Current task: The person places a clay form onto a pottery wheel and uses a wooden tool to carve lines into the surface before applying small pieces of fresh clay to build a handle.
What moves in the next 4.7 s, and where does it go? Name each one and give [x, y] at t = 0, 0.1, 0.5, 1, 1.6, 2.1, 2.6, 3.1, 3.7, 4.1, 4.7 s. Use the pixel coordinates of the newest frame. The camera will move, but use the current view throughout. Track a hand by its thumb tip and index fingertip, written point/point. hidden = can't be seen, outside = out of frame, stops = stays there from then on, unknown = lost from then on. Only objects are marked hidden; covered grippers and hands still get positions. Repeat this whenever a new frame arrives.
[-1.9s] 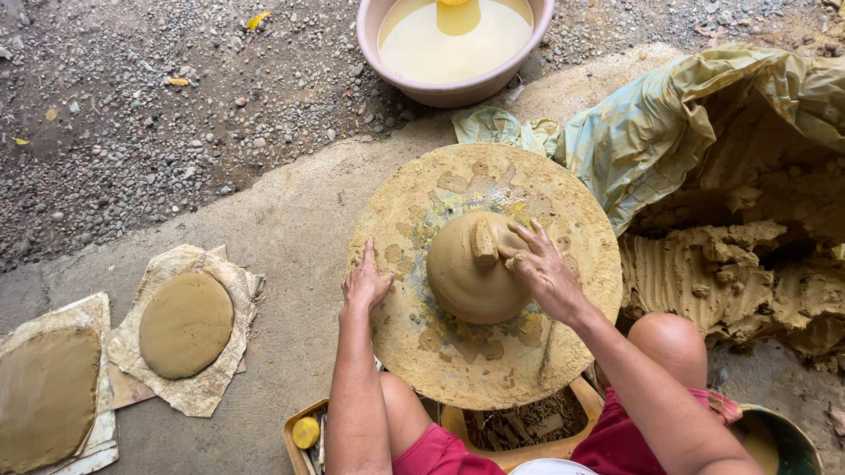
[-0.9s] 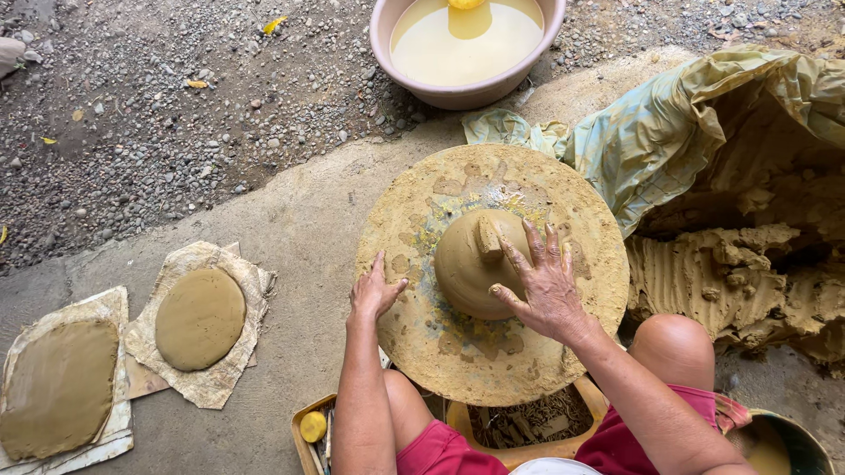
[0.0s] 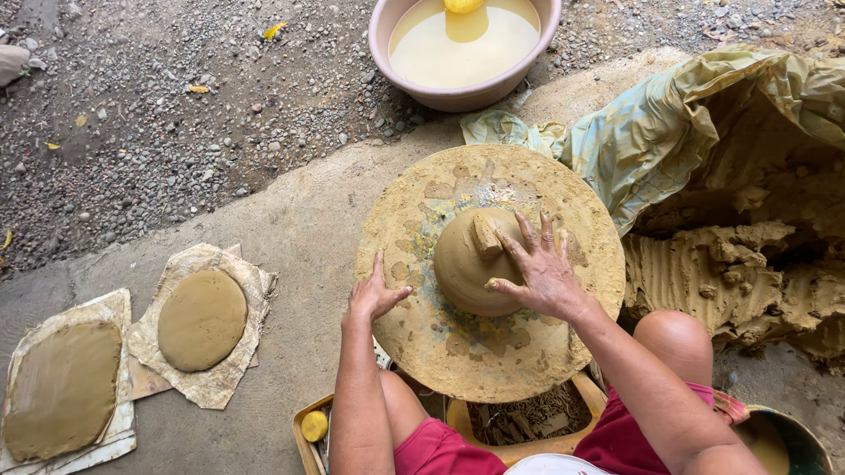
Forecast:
left hand: [412, 292]/[376, 251] [414, 293]/[376, 251] [424, 309]/[391, 266] [424, 322]/[397, 287] [405, 298]/[379, 279] [426, 309]/[383, 276] [418, 301]/[377, 273] [422, 303]/[384, 274] stops
right hand: [491, 287]/[501, 233] [492, 288]/[502, 232] [494, 299]/[512, 235] [481, 293]/[511, 232] [480, 288]/[508, 227] [479, 286]/[500, 224] [482, 286]/[501, 226] [479, 280]/[501, 219] [483, 282]/[500, 223] [481, 291]/[504, 230] [486, 268]/[503, 217]

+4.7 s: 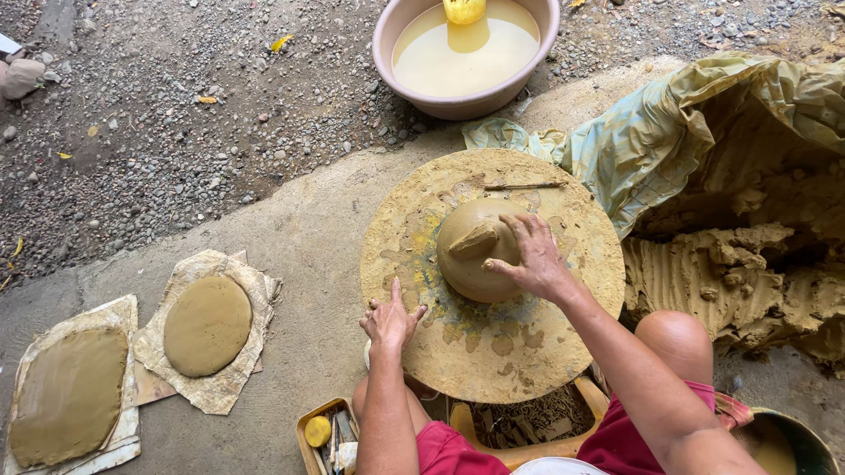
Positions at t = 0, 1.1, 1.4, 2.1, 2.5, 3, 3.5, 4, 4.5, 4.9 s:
right hand: [488, 270]/[504, 219] [471, 286]/[504, 230] [465, 285]/[500, 232] [484, 270]/[496, 232] [483, 272]/[497, 235] [511, 251]/[537, 215] [516, 255]/[536, 226] [487, 283]/[492, 251] [503, 275]/[522, 233] [506, 274]/[504, 233]

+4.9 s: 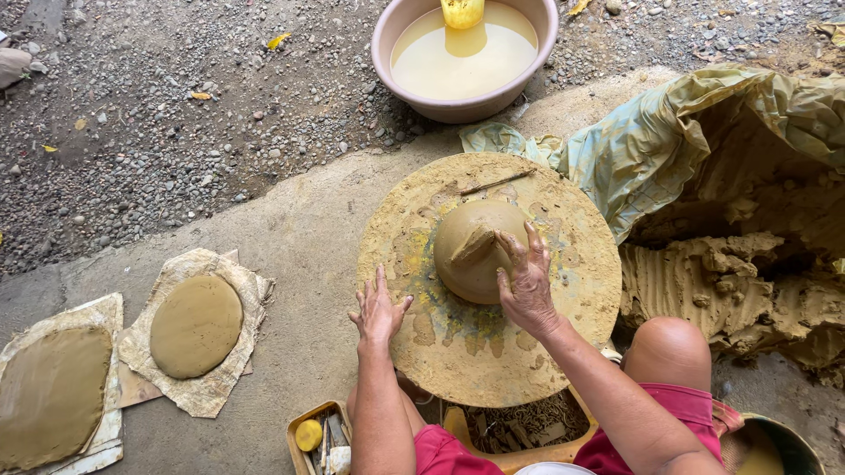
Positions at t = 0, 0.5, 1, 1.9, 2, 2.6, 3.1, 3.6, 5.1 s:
right hand: [503, 273]/[503, 231] [496, 272]/[498, 227] [484, 298]/[491, 252] [501, 269]/[519, 228] [499, 270]/[517, 229] [494, 272]/[507, 227] [502, 271]/[523, 220] [502, 256]/[505, 205] [497, 268]/[511, 208]

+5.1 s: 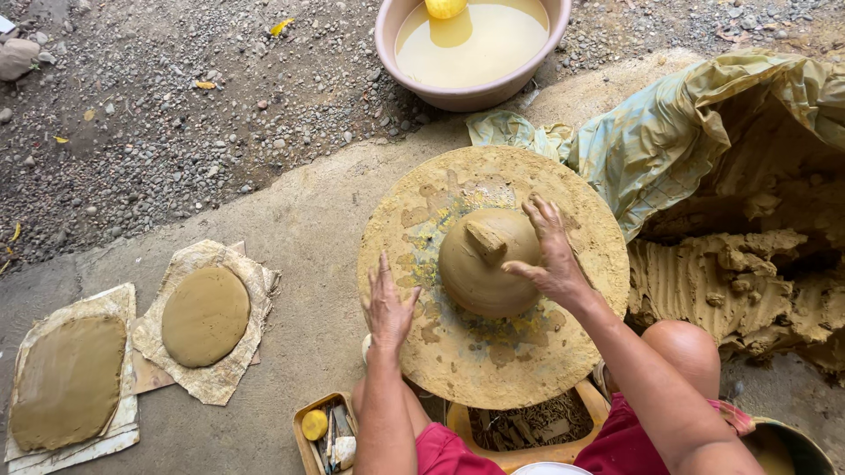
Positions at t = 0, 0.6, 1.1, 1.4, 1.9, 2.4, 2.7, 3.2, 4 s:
left hand: [424, 287]/[379, 252] [520, 300]/[468, 263] [498, 277]/[445, 242] [495, 272]/[446, 210] [437, 218]/[419, 179] [433, 211]/[430, 173] [435, 213]/[453, 184] [433, 203]/[437, 169] [430, 189]/[440, 161]
right hand: [507, 267]/[522, 205] [533, 274]/[534, 241] [533, 274]/[528, 245] [538, 273]/[535, 243] [536, 190]/[518, 152] [512, 191]/[490, 169] [498, 200]/[476, 193] [505, 181]/[481, 151] [485, 169]/[465, 145]

